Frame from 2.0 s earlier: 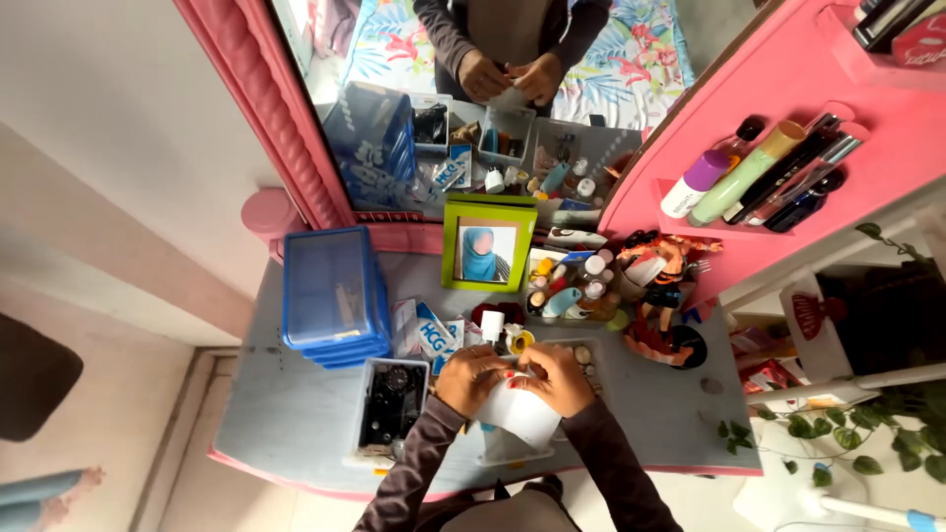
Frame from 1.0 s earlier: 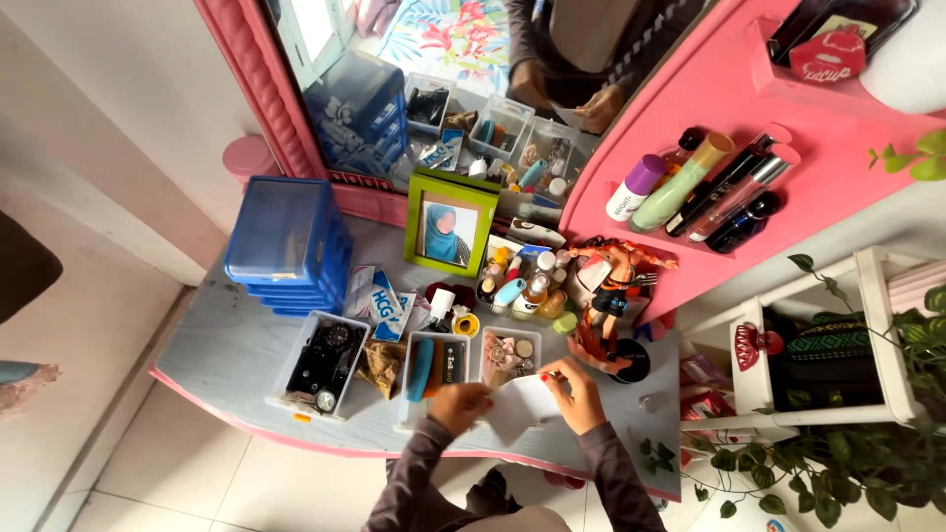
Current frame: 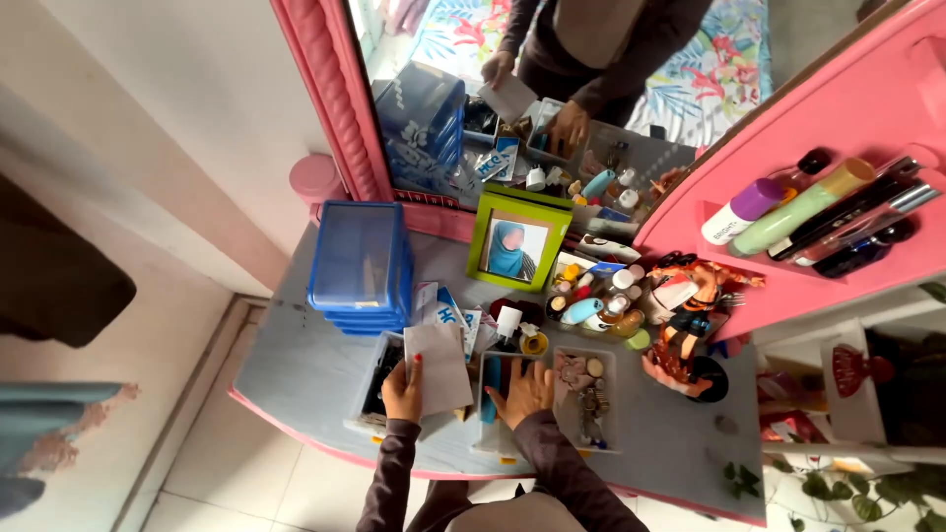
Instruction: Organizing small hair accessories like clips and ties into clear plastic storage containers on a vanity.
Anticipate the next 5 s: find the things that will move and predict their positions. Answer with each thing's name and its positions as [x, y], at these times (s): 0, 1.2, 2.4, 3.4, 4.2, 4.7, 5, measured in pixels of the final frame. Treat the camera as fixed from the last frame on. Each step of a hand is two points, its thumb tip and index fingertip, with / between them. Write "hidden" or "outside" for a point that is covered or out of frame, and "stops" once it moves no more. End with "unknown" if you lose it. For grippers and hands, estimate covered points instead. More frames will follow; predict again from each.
white paper card: [439, 368] [466, 310] [448, 311] stops
blue and brown combs with dark packet: [497, 384] [471, 311] stops
clear plastic drawer: [508, 406] [508, 406] [508, 406] [508, 406] [508, 406] [508, 406] [507, 387]
crumpled brown cloth: [458, 381] [458, 381] hidden hidden [463, 406] stops
small printed packet: hidden hidden hidden [493, 381] [505, 341] [453, 338] [453, 338]
left hand: [418, 358]/[420, 361] [445, 309]/[444, 269] [484, 360]/[491, 352] [482, 367]/[489, 352] [462, 403]/[465, 382] [474, 386]/[471, 374] [493, 392]/[484, 371]
right hand: [490, 390]/[522, 359] [477, 313]/[494, 283] [487, 405]/[498, 369] [483, 383]/[495, 379] [492, 346]/[499, 335] [516, 363]/[522, 348] [525, 374]/[529, 361]

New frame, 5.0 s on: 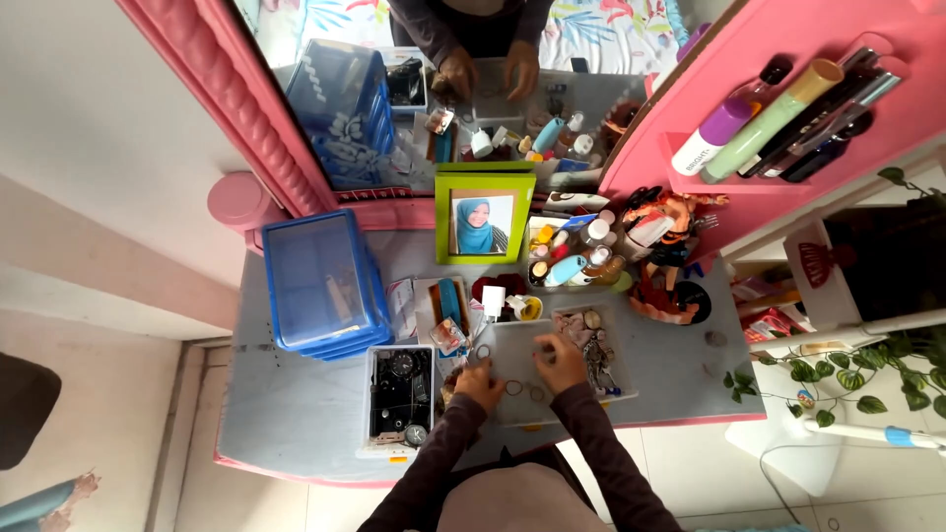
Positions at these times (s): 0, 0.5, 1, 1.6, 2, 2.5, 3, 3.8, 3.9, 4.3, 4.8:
clear plastic drawer: [522, 374] [504, 338] [479, 346] [543, 337] [628, 374] [654, 382] [613, 377] [628, 374] stops
clear plastic drawer with yellowish base: [594, 353] [594, 353] [594, 353] [594, 353] [589, 354] [581, 380] [549, 383] [506, 317] [497, 317] [473, 315] [479, 311]
bunch of brooches and keychains: [593, 347] [593, 347] [593, 347] [593, 347] [589, 343] [579, 369] [544, 376] [492, 326] [479, 325] hidden hidden
bunch of metal rings: [523, 390] hidden hidden hidden [502, 353] stops
left hand: [504, 379]/[490, 361] [475, 339]/[492, 336] [456, 340]/[476, 326] [512, 353]/[510, 333] [574, 368]/[554, 344] [546, 392]/[530, 365] [516, 401]/[503, 378] [466, 307]/[474, 296] [456, 303]/[467, 290] [419, 314]/[440, 295] [415, 316]/[437, 300]
right hand: [534, 354]/[534, 340] [517, 378]/[534, 348] [497, 387]/[499, 359] [573, 359]/[582, 341] [666, 387]/[659, 375] [692, 396]/[690, 383] [639, 381]/[648, 367] [515, 353]/[538, 328] [505, 355]/[528, 327] [489, 362]/[500, 325] [494, 362]/[500, 339]

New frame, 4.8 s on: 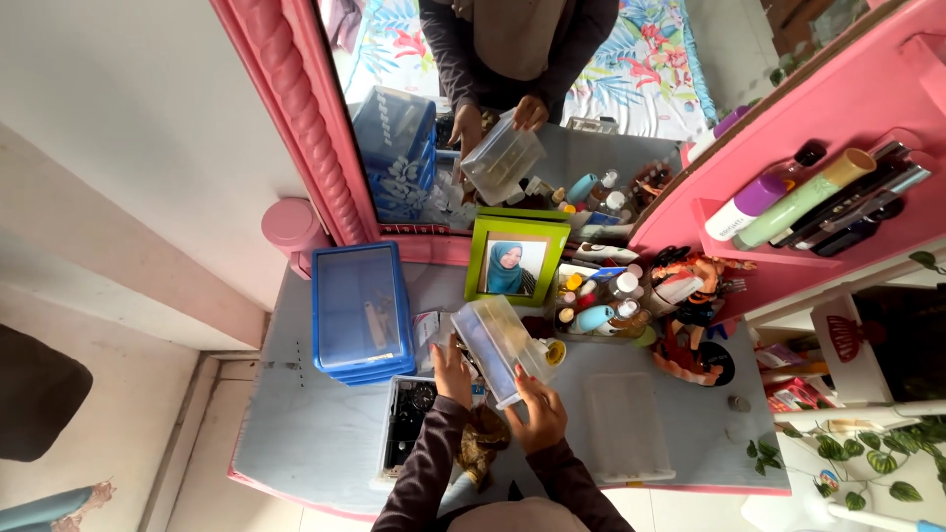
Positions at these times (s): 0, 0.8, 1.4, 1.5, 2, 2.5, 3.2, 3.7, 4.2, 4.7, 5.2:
clear plastic drawer with yellowish base: [501, 350] [532, 376] [576, 423] stops
plastic drawer of black watches: [412, 426] [412, 426] [412, 426] [412, 426] [412, 426] [417, 433] [447, 423] [464, 411] [461, 422] [460, 416] [425, 419]
left hand: [434, 348]/[454, 334] [505, 383]/[491, 355] [550, 421]/[537, 390] [551, 423]/[537, 392] [544, 413]/[530, 390] [386, 425]/[371, 407] [411, 422]/[409, 415] [434, 408]/[423, 397] [441, 409]/[430, 399] [438, 398]/[428, 389] [389, 408]/[391, 403]
right hand: [511, 402]/[519, 380] [608, 403]/[599, 396] [681, 441]/[673, 414] [683, 439]/[674, 413] [627, 423]/[626, 405] [456, 437]/[452, 425] [472, 419]/[484, 420] [487, 406]/[498, 403] [455, 399]/[463, 366] [457, 400]/[461, 371] [430, 398]/[429, 382]

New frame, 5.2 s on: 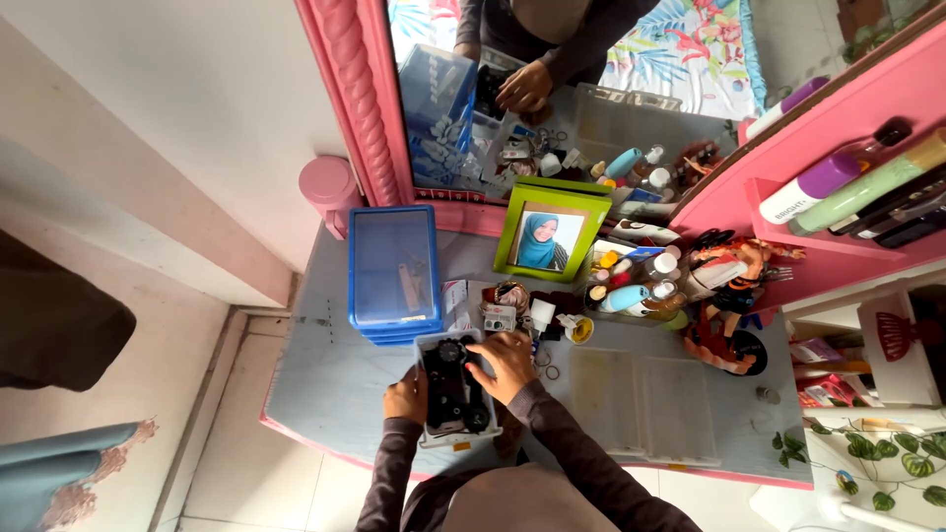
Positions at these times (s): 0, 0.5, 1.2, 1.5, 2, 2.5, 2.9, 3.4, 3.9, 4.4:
clear plastic drawer with yellowish base: [608, 399] [608, 399] [608, 399] [608, 399] [605, 386] [597, 383] [602, 382] [601, 383] [609, 386] [608, 377]
crumpled brown cloth: [508, 433] [508, 433] [508, 414] [582, 390] [583, 357] [586, 353] [593, 360] [608, 365] [612, 369] [601, 385]
left hand: [423, 372]/[425, 367] [416, 377]/[411, 371] [458, 356]/[460, 345] [504, 352]/[506, 340] [571, 372]/[557, 341] [567, 362]/[556, 339] [571, 363]/[561, 342] [574, 368]/[560, 342] [581, 371]/[570, 339] [575, 363]/[569, 328]
right hand: [471, 364]/[470, 349] [485, 366]/[482, 356] [513, 417]/[524, 402] [611, 380]/[612, 365] [577, 379]/[574, 356] [581, 365]/[575, 343] [586, 365]/[580, 343] [604, 364]/[607, 358] [622, 370]/[616, 356] [606, 378]/[596, 366]

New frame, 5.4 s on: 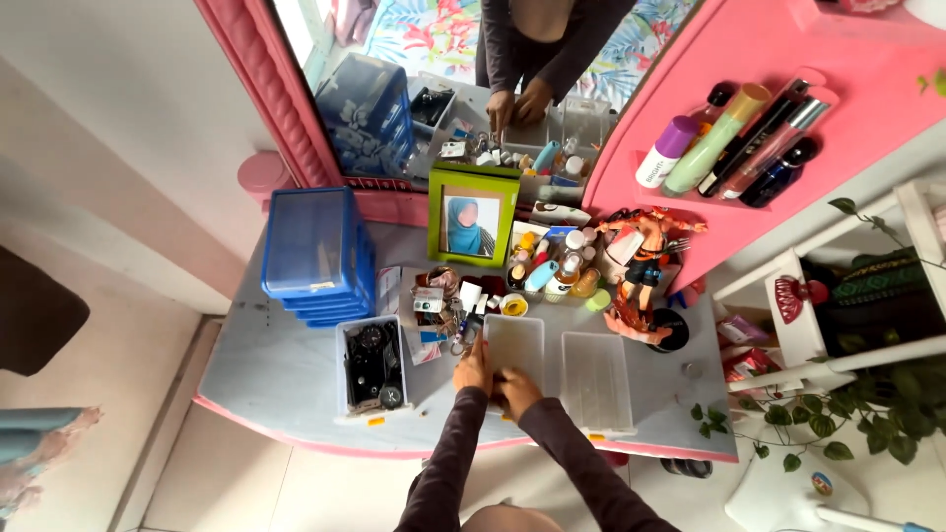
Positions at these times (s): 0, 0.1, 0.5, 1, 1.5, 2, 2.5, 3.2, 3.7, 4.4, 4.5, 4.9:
clear plastic drawer with yellowish base: [513, 362] [514, 364] [516, 373] [511, 372] [512, 372] [509, 383] [515, 380] [515, 378] [505, 372] [505, 376] [505, 376] [508, 383]
crumpled brown cloth: [500, 393] [498, 400] [496, 415] [493, 413] [502, 406] [505, 379] [491, 335] [491, 350] [491, 338] [488, 390] [506, 354] [497, 332]
left hand: [486, 345]/[480, 325] [486, 347]/[481, 328] [488, 348]/[481, 333] [485, 348]/[480, 332] [484, 349]/[479, 334] [483, 364]/[476, 342] [488, 380]/[472, 375] [492, 390]/[476, 363] [487, 415]/[466, 374] [470, 403]/[456, 373] [464, 394]/[450, 364] [484, 367]/[468, 351]
right hand: [499, 391]/[489, 385] [500, 404]/[490, 399] [481, 426]/[491, 414] [479, 425]/[492, 412] [478, 422]/[496, 399] [508, 357]/[506, 352] [478, 340]/[500, 337] [478, 358]/[489, 362] [487, 354]/[490, 334] [491, 390]/[493, 388] [500, 366]/[505, 351] [492, 330]/[496, 318]

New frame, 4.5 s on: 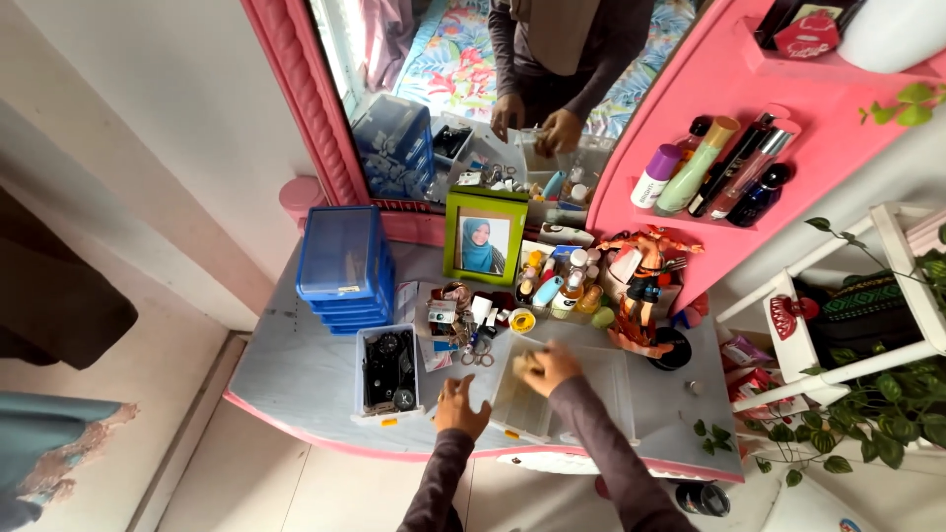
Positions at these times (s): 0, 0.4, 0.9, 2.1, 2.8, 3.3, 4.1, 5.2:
clear plastic drawer with yellowish base: [525, 387] [527, 398] [527, 396] [523, 389] [523, 389] [515, 388] [506, 380] [528, 362]
crumpled brown cloth: [526, 364] [517, 349] [531, 336] [565, 349] [530, 381] [520, 406] [499, 406] [509, 400]
left hand: [486, 402]/[473, 373] [504, 383]/[489, 366] [501, 381]/[488, 361] [496, 387]/[488, 369] [495, 383]/[484, 369] [489, 381]/[481, 366] [487, 379]/[476, 365] [488, 351]/[480, 352]
right hand: [520, 374]/[525, 361] [512, 347]/[516, 335] [529, 334]/[537, 332] [568, 340]/[577, 335] [527, 394]/[522, 380] [518, 404]/[520, 395] [500, 407]/[497, 395] [507, 405]/[499, 395]

